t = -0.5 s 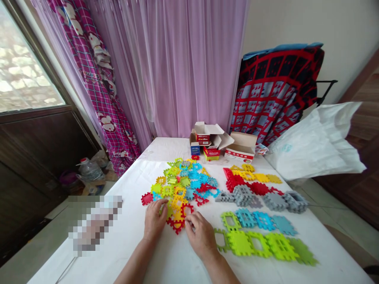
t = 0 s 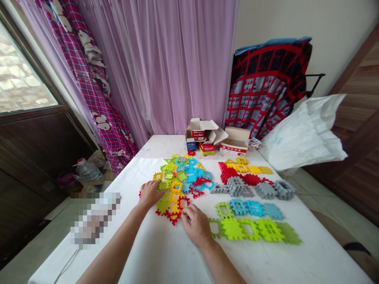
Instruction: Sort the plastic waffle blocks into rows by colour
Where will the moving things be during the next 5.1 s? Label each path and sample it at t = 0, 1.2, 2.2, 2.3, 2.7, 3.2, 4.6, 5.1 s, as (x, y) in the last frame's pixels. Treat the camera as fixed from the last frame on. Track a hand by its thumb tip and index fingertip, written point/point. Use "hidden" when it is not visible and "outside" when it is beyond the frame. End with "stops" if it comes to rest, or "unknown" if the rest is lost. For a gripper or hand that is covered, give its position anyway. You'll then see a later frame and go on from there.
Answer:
green four-pane window waffle block: (163, 186) (182, 206) (235, 223) (248, 218) (271, 227) stops
solid green square waffle block: (162, 204) (162, 204) (162, 204) (162, 204) (162, 204) (162, 204) (166, 206) (170, 209)
left hand: (164, 190)/(162, 182) (177, 206)/(177, 212) (192, 215)/(194, 222) (186, 215)/(187, 218) (184, 214)/(186, 216) (183, 214)/(186, 216) (167, 213)/(166, 206) (165, 203)/(167, 210)
right hand: (185, 214)/(182, 215) (189, 207)/(187, 209) (237, 232)/(230, 213) (256, 231)/(247, 212) (291, 240)/(272, 221) (288, 240)/(269, 219) (185, 226)/(180, 225) (183, 229)/(184, 209)

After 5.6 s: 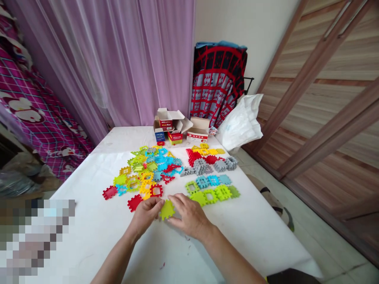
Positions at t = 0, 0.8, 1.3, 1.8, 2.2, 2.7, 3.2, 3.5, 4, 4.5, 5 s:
solid green square waffle block: (167, 209) (241, 186) (236, 190) (233, 191) stops
green arch-hole waffle block: (133, 181) (133, 181) (133, 181) (133, 181) (133, 181) (133, 181) (131, 186) (153, 194) (162, 199) (164, 203) (171, 203)
left hand: (166, 201)/(163, 210) (153, 202)/(155, 205) (154, 202)/(156, 206) (153, 202)/(155, 206) (145, 199)/(148, 205) (128, 197)/(130, 188) (131, 194)/(132, 193) (145, 200)/(149, 198) (152, 205)/(155, 208) (158, 201)/(156, 213) (164, 203)/(163, 212)
right hand: (169, 219)/(166, 199) (244, 193)/(241, 182) (242, 196)/(234, 186) (241, 193)/(233, 180) (193, 194)/(186, 192) (159, 208)/(153, 208) (159, 209)/(153, 209) (161, 200)/(158, 196) (172, 203)/(166, 199) (170, 212)/(171, 196) (177, 211)/(177, 196)

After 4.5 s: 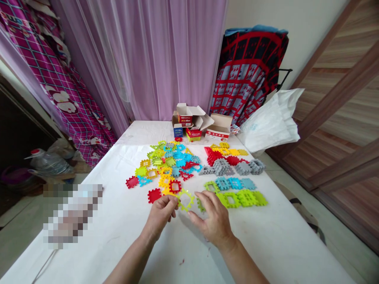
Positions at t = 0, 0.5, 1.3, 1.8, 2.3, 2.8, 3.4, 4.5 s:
green arch-hole waffle block: (185, 200) (192, 201) (235, 197) stops
left hand: (180, 198)/(177, 209) (186, 200)/(184, 209) (172, 195)/(171, 196) stops
right hand: (192, 210)/(193, 195) (197, 210)/(198, 196) (236, 204)/(244, 199) (236, 204)/(244, 199) (245, 216)/(241, 219) (242, 213)/(237, 214) (232, 210)/(227, 203) (230, 215)/(225, 209)

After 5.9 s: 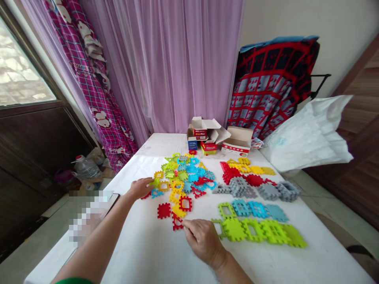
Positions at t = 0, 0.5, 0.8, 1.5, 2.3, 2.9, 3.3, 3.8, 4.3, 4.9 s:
solid green square waffle block: (155, 183) (152, 176) (176, 201) (247, 229) (301, 236) (300, 237) (299, 240) stops
solid green square waffle block: hidden (156, 184) (156, 184) (156, 184) (156, 184) (156, 184) (156, 184) (155, 185) (168, 185) (206, 216)
left hand: (153, 185)/(155, 181) (153, 179)/(153, 180) (174, 202)/(173, 202) (215, 228)/(212, 217) (159, 204)/(159, 196) (156, 204)/(157, 196) (149, 187)/(149, 183) (151, 184)/(151, 184) (172, 186)/(173, 189) (214, 221)/(212, 222)
right hand: (187, 225)/(182, 227) (191, 222)/(185, 222) (192, 221)/(192, 203) (245, 231)/(239, 209) (304, 243)/(286, 229) (306, 245)/(278, 221) (297, 234)/(283, 218) (272, 235)/(260, 222) (240, 224)/(229, 213) (206, 227)/(200, 203)

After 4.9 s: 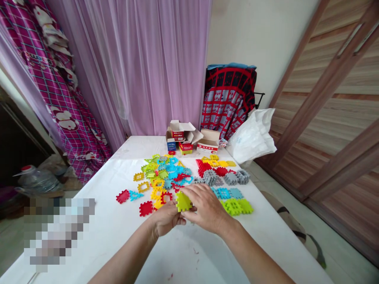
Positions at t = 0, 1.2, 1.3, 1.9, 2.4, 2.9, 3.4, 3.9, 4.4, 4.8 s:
solid green square waffle block: (183, 202) (243, 203) stops
red triangular waffle block: (160, 216) (160, 216) (160, 216) (160, 216) (159, 210) stops
solid red square waffle block: (146, 208) (146, 208) (146, 208) (146, 208) (145, 208) (139, 201) (137, 200) (139, 203) stops
blue triangular waffle block: (135, 196) (135, 196) (135, 196) (135, 196) (135, 196) (135, 196) (144, 195) stops
left hand: (189, 205)/(188, 207) (138, 204)/(137, 196) (138, 204)/(136, 197) (138, 207)/(140, 200) (146, 210)/(146, 203) (138, 199)/(139, 197) (135, 194)/(131, 187) (125, 179)/(128, 178) (127, 176)/(130, 176) (129, 176)/(132, 176)
right hand: (183, 211)/(178, 192) (252, 212)/(237, 197) (253, 212)/(238, 195) (169, 225)/(162, 226) (168, 226)/(159, 220) (170, 222)/(162, 220) (169, 222)/(162, 222) (170, 224)/(161, 225) (175, 177)/(172, 172) (172, 178)/(170, 178)

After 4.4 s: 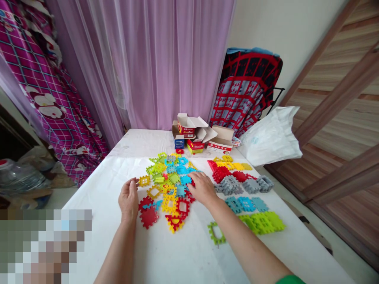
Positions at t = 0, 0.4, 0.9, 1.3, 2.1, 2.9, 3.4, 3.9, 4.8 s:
solid blue square waffle block: (186, 180) (186, 179) (187, 197) (191, 200) (242, 206) (265, 198) (273, 200) (274, 201) (276, 207)
left hand: (133, 181)/(136, 179) (136, 182)/(138, 179) (171, 191)/(171, 194) (188, 199)/(184, 200) (200, 211)/(199, 211) (209, 219)/(204, 219) (211, 221)/(206, 221) (205, 217)/(201, 218) (139, 189)/(143, 191)
right hand: (191, 183)/(187, 176) (187, 183)/(183, 182) (193, 193)/(190, 191) (196, 194)/(193, 193) (242, 215)/(234, 195) (270, 206)/(257, 196) (275, 204)/(265, 197) (278, 202)/(263, 195) (185, 221)/(177, 220)

